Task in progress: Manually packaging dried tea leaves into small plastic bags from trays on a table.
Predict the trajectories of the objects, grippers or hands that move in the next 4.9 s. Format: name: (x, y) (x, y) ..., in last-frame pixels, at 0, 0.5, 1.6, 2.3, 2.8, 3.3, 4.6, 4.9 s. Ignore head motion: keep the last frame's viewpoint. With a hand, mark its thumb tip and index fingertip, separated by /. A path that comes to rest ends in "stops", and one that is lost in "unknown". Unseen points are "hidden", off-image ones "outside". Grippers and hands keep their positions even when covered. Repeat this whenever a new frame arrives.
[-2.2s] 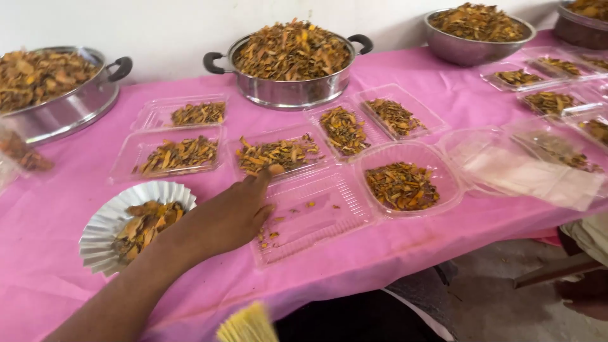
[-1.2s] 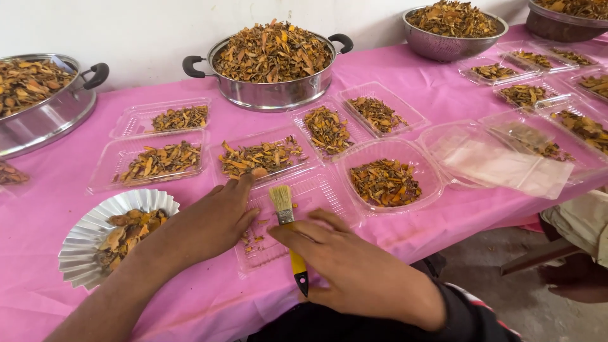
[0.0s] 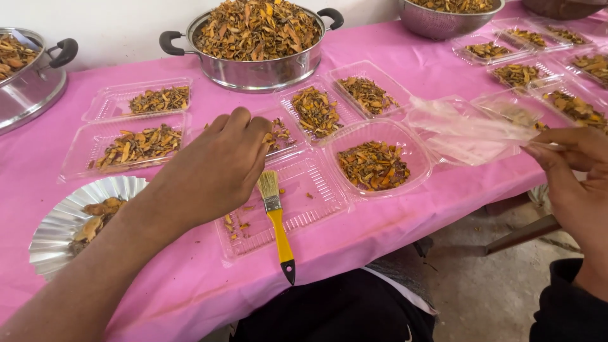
small clear zip bag: (472, 128) (449, 166) (267, 152) (286, 165) (322, 154) (306, 235) (260, 271) (262, 270)
left hand: (265, 147)/(262, 146) (255, 152)/(251, 173) (261, 183)/(207, 211) (275, 190)/(231, 126) (261, 177)/(240, 200) (200, 232)/(285, 256) (293, 217)/(250, 226) (294, 221)/(253, 228)
right hand: (531, 141)/(535, 138) (545, 226)/(545, 191) (249, 258)/(267, 168) (311, 187)/(328, 146) (374, 160)/(406, 142) (374, 191)/(379, 194) (297, 218)/(303, 213) (310, 213)/(318, 215)

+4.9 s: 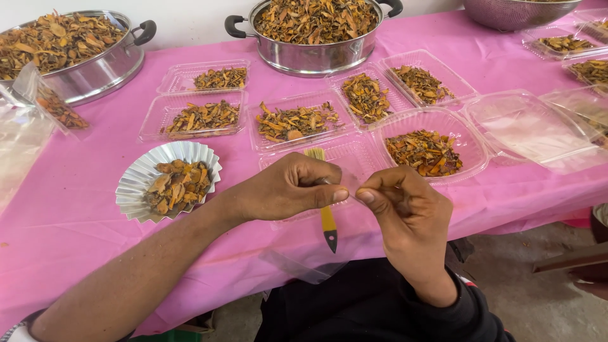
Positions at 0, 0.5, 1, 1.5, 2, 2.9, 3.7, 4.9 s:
small clear zip bag: (313, 233) (315, 243) (310, 247) (301, 242) (300, 239) (309, 232) (381, 132) (445, 10)
left hand: (346, 193)/(306, 196) (349, 193)/(365, 181) (344, 202)/(340, 197) (340, 187)/(340, 190) (347, 185)/(349, 183) (346, 211)/(363, 186) (395, 218)/(371, 57) (389, 34)/(361, 13)
right hand: (361, 189)/(367, 193) (361, 185)/(358, 202) (359, 201)/(357, 197) (347, 202)/(355, 200) (350, 206)/(352, 198) (355, 207)/(357, 198) (406, 120)/(400, 110) (480, 56)/outside

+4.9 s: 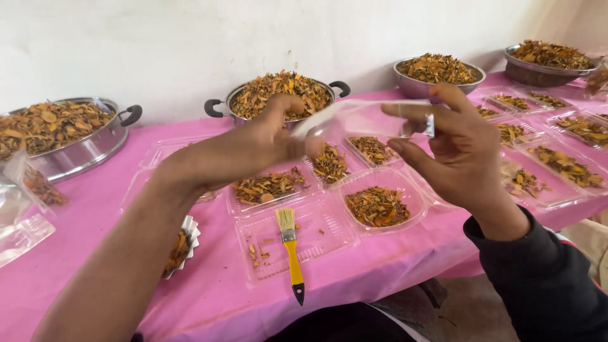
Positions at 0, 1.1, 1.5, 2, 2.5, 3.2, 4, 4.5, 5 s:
small clear zip bag: (359, 119) (341, 149) (353, 164) (374, 155) (368, 154) (360, 168) stops
portion of dried tea leaves: (377, 206) (377, 206) (377, 206) (377, 206) (377, 206) (369, 204) (378, 196) (375, 190) (378, 200)
left hand: (317, 145)/(309, 114) (287, 117)/(290, 119) (366, 201)/(352, 123) (398, 186)/(375, 158) (375, 188)/(358, 155) (363, 199)/(346, 165) (363, 193)/(346, 173) (367, 196)/(349, 180) (368, 192)/(347, 176)
right hand: (389, 143)/(395, 104) (377, 185)/(391, 163) (375, 180)/(356, 181) (378, 181)/(374, 163) (391, 164)/(375, 157) (373, 213)/(367, 194) (393, 193)/(388, 188) (376, 175)/(374, 168) (393, 158)/(383, 160)

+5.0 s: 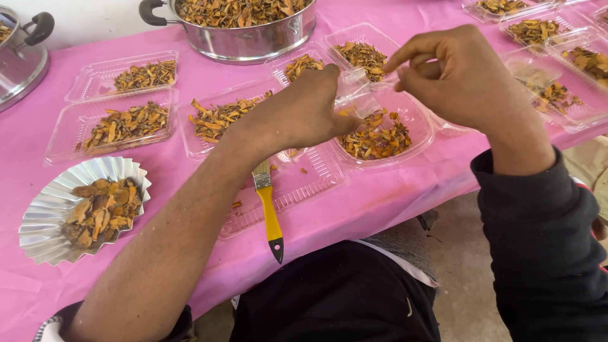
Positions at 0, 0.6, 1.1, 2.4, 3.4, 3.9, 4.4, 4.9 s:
small clear zip bag: (350, 95) (340, 90) (342, 90) (357, 109) (344, 96) (343, 95) (346, 94) (339, 80)
portion of dried tea leaves: (374, 135) (355, 138) (367, 128) (369, 126) (363, 144) (374, 129) (363, 90) (340, 91)
left hand: (362, 125)/(334, 103) (343, 122)/(323, 114) (347, 123)/(334, 100) (367, 139)/(346, 109) (355, 129)/(326, 91) (354, 128)/(323, 86) (356, 128)/(329, 93) (354, 116)/(324, 82)
right hand: (399, 73)/(385, 78) (357, 158)/(364, 143) (375, 136)/(362, 116) (371, 102)/(376, 93) (381, 155)/(360, 137) (375, 144)/(367, 132) (364, 83)/(356, 82) (400, 78)/(389, 77)

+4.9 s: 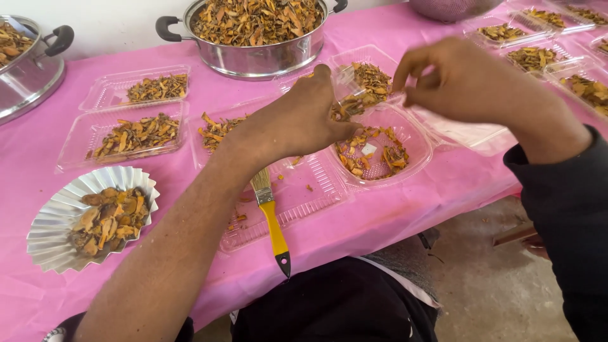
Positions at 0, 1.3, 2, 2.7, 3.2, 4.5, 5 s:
portion of dried tea leaves: (348, 107) (346, 107) (351, 100) (341, 99) (337, 105) stops
left hand: (360, 132)/(332, 98) (359, 132)/(346, 108) (361, 124)/(328, 92) (368, 120)/(326, 66) (358, 121)/(326, 82) (355, 125)/(327, 85) (353, 123)/(325, 78)
right hand: (405, 97)/(394, 95) (382, 132)/(374, 130) (366, 71)/(353, 73) (385, 116)/(339, 104) (367, 147)/(365, 133) (347, 176)/(333, 171) (364, 158)/(354, 153)

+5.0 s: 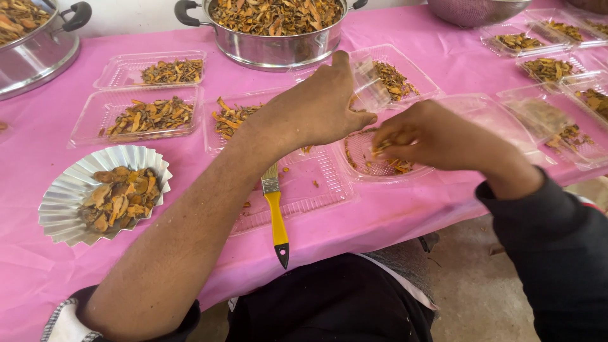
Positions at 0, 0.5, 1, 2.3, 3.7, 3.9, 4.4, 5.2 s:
left hand: (375, 122)/(350, 75) (377, 118)/(338, 41) (375, 125)/(344, 78) (371, 127)/(346, 85) (374, 126)/(348, 76) (378, 125)/(350, 85) stops
right hand: (381, 157)/(371, 152) (373, 69)/(369, 63) (412, 164)/(387, 129) (398, 166)/(405, 165) (416, 106)/(398, 96) (410, 162)/(375, 124) (402, 159)/(389, 155) (392, 169)/(385, 172)

